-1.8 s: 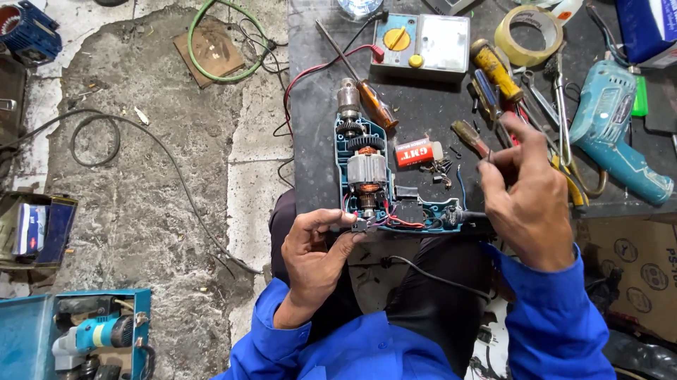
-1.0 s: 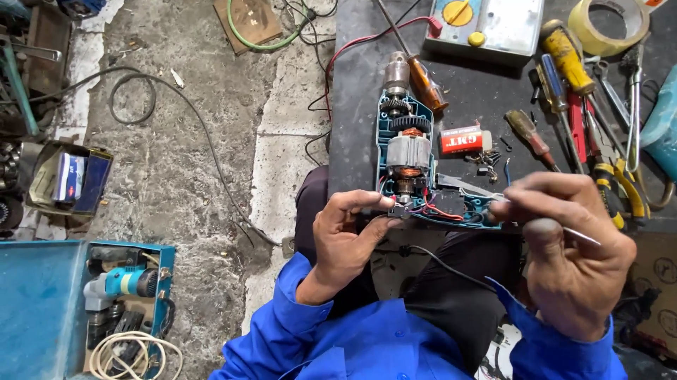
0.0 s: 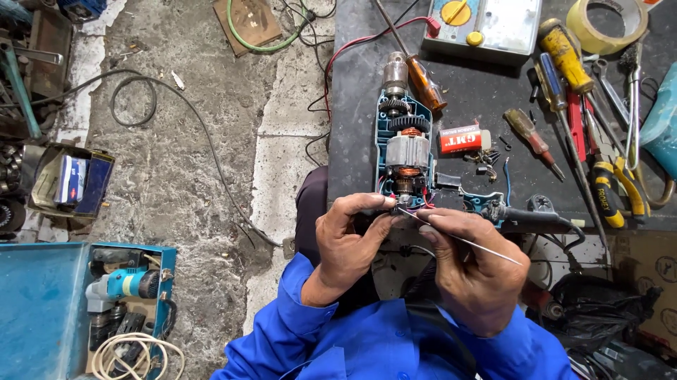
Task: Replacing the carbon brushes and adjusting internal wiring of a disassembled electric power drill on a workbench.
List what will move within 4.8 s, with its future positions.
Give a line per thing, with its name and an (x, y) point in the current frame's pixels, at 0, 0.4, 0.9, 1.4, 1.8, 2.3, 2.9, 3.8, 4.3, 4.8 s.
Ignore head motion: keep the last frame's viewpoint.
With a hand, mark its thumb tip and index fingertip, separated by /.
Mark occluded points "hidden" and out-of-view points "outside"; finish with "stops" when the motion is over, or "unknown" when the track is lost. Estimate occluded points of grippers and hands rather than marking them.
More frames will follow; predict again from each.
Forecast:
thin metal tweezers: (460, 237) (457, 239) (466, 248) (466, 216) (478, 256) (461, 260) (438, 264) (435, 259) (469, 266) (443, 253)
left hand: (396, 217)/(378, 201) (398, 216)/(379, 201) (396, 213)/(375, 197) (393, 213)/(372, 197) (395, 214)/(373, 197) (398, 215)/(376, 200) (395, 212)/(381, 202) (387, 207)/(382, 195) (398, 208)/(398, 195) (405, 222)/(396, 195)
right hand: (425, 228)/(429, 222) (424, 229)/(429, 227) (436, 231)/(436, 228) (441, 236)/(438, 208) (466, 257)/(448, 231) (433, 242)/(442, 242) (421, 251)/(420, 242) (426, 256)/(415, 244) (444, 247)/(431, 242) (421, 221)/(413, 205)

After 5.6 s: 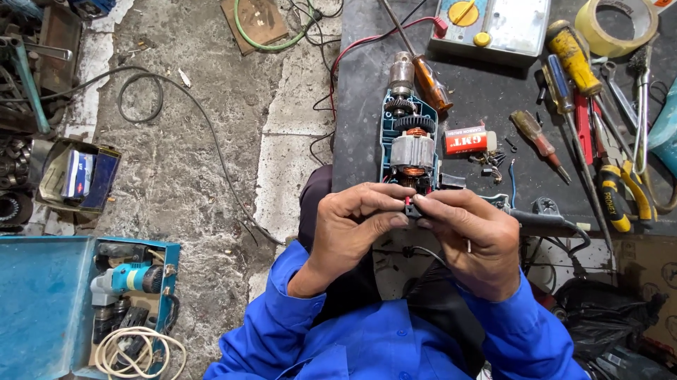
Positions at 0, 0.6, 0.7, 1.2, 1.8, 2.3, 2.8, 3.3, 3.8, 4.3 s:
thin metal tweezers: (469, 243) (477, 254) (475, 254) (493, 258) (479, 273) (447, 283) (453, 276) (465, 262) (455, 268) (456, 258)
small black carbon brush holder: (413, 211) (415, 221) (414, 222) (424, 224) (413, 245) (410, 239) (408, 234) (411, 231) (411, 228) (411, 224)
left hand: (407, 218)/(402, 204) (408, 209)/(422, 196) (409, 207)/(422, 197) (401, 203)/(407, 174) (397, 221)/(411, 220) (409, 222)/(406, 215) (411, 219)/(404, 203) (409, 213)/(386, 204) (412, 213)/(409, 189) (414, 207)/(409, 189)
right hand: (419, 215)/(415, 204) (424, 224)/(421, 217) (423, 224)/(420, 219) (432, 225)/(429, 220) (418, 244)/(417, 238) (421, 240)/(412, 238) (419, 238)/(411, 234) (417, 232)/(413, 229) (422, 230)/(415, 225) (420, 223)/(415, 218)

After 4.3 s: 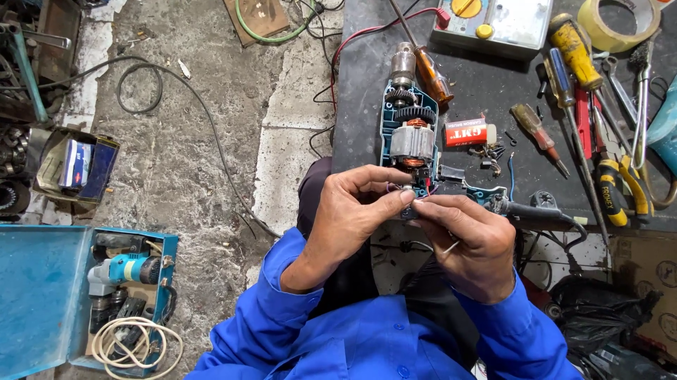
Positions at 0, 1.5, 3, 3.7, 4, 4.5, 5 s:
thin metal tweezers: (453, 246) hidden hidden hidden (480, 231) (454, 224) (431, 217)
small black carbon brush holder: (409, 212) (430, 224) (442, 223) (436, 218) (429, 210) (400, 194) (387, 190)
left hand: (413, 196)/(408, 178) (428, 217)/(431, 214) (435, 211)/(444, 210) (438, 229)/(434, 206) (427, 221)/(428, 201) (410, 204)/(421, 166) (396, 203)/(401, 182)
right hand: (418, 212)/(413, 207) (436, 225)/(431, 215) (446, 224)/(441, 210) (446, 217)/(439, 208) (447, 212)/(435, 205) (499, 171)/(504, 160) (506, 171)/(513, 156)

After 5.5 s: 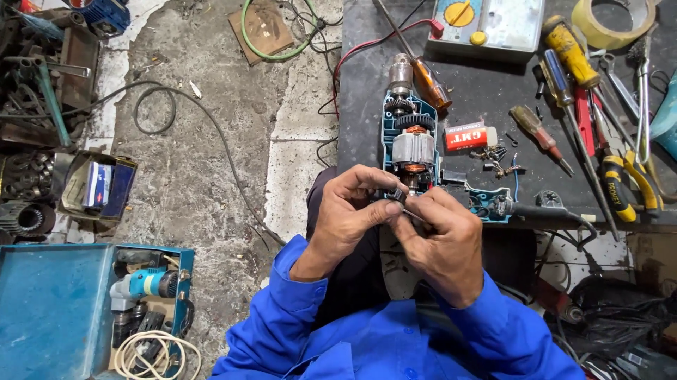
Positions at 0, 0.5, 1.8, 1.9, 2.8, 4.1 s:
thin metal tweezers: (415, 215) hidden hidden hidden hidden (505, 217)
small black carbon brush holder: (391, 196) (391, 192) (372, 179) (366, 176) (325, 171) (474, 232)
left hand: (399, 206)/(392, 185) (391, 199)/(383, 181) (369, 183)/(372, 161) (363, 181)/(367, 156) (320, 173)/(300, 158) (466, 244)/(466, 231)
right hand: (393, 206)/(396, 205) (390, 209)/(396, 203) (410, 199)/(409, 203) (410, 199)/(408, 205) (465, 223)/(440, 202) (488, 232)/(480, 216)

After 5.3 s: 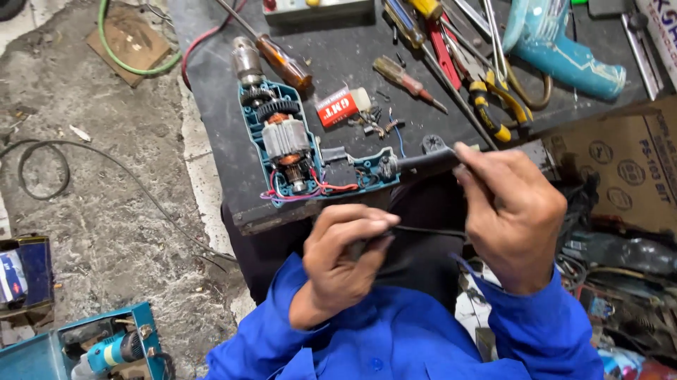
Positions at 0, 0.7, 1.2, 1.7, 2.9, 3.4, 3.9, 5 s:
thin metal tweezers: (455, 152) (429, 164) stops
small black carbon brush holder: (360, 247) (293, 214) (303, 202) (309, 202) (312, 198) (299, 204) (296, 212) (297, 212)
red utility knife: (444, 58) (444, 58) (444, 58) (444, 58) (474, 61) (494, 87) (514, 113) (465, 196)
left hand: (388, 234)/(382, 227) (295, 220)/(283, 218) (303, 209)/(294, 208) (309, 209)/(300, 208) (319, 200)/(300, 198) (306, 204)/(287, 202) (304, 213)/(285, 210) (306, 217)/(286, 208)
right hand: (462, 164)/(461, 146) (562, 72)/(560, 55) (501, 95)/(501, 81) (619, 52)/(605, 36) (501, 83)/(518, 81) unknown

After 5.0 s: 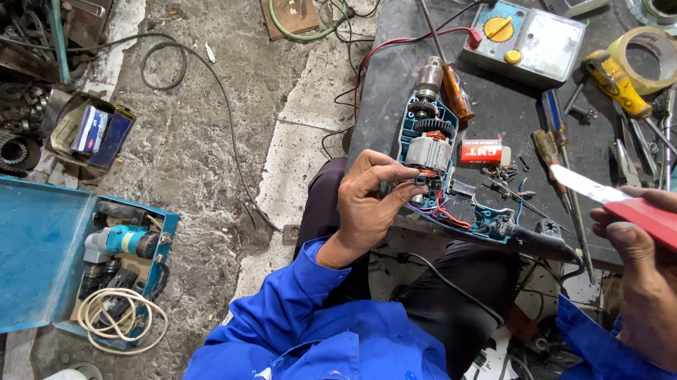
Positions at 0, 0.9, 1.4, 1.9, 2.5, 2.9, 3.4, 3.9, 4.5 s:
red utility knife: (640, 214) (621, 228) (590, 239) (579, 239) (573, 241) (573, 243) (563, 247) (572, 242) (580, 225)
left hand: (423, 189)/(414, 173) (422, 188)/(412, 171) (423, 185)/(414, 172) (420, 183)/(410, 164) (425, 186)/(418, 169) (424, 187)/(412, 172) (428, 188)/(422, 177) (426, 190)/(428, 186) (425, 189)/(423, 180)
right hand: (620, 216)/(640, 193) (571, 217)/(607, 191) (528, 230)/(574, 205) (521, 238)/(544, 216) (539, 233)/(531, 204) (527, 235)/(519, 203) (500, 228)/(491, 199) (506, 218)/(494, 198) (529, 218)/(503, 199)

